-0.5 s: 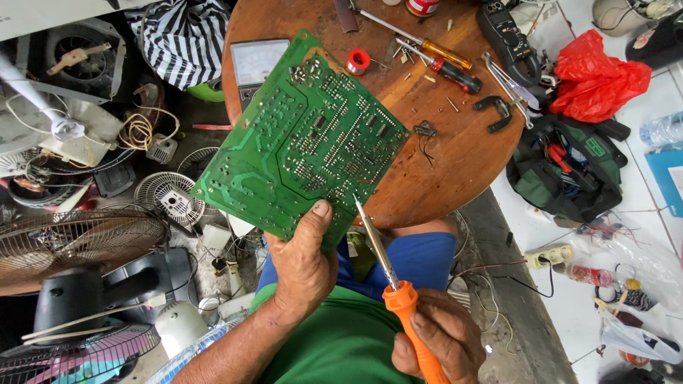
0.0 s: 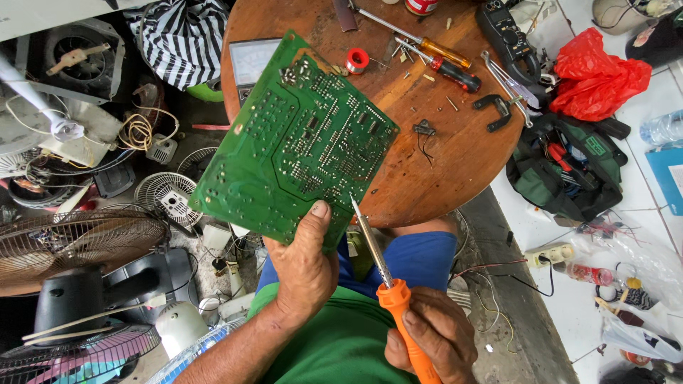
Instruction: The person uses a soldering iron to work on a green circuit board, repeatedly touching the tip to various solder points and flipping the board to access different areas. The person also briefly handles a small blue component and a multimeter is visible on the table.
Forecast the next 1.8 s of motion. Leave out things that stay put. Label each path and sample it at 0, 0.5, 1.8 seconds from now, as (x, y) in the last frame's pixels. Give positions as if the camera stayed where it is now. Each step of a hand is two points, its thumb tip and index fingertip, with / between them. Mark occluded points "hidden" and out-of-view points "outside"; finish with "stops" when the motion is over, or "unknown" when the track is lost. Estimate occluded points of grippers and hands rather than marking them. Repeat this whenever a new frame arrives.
left hand: (322, 207)/(292, 179) (332, 214)/(301, 189) (335, 217)/(308, 192)

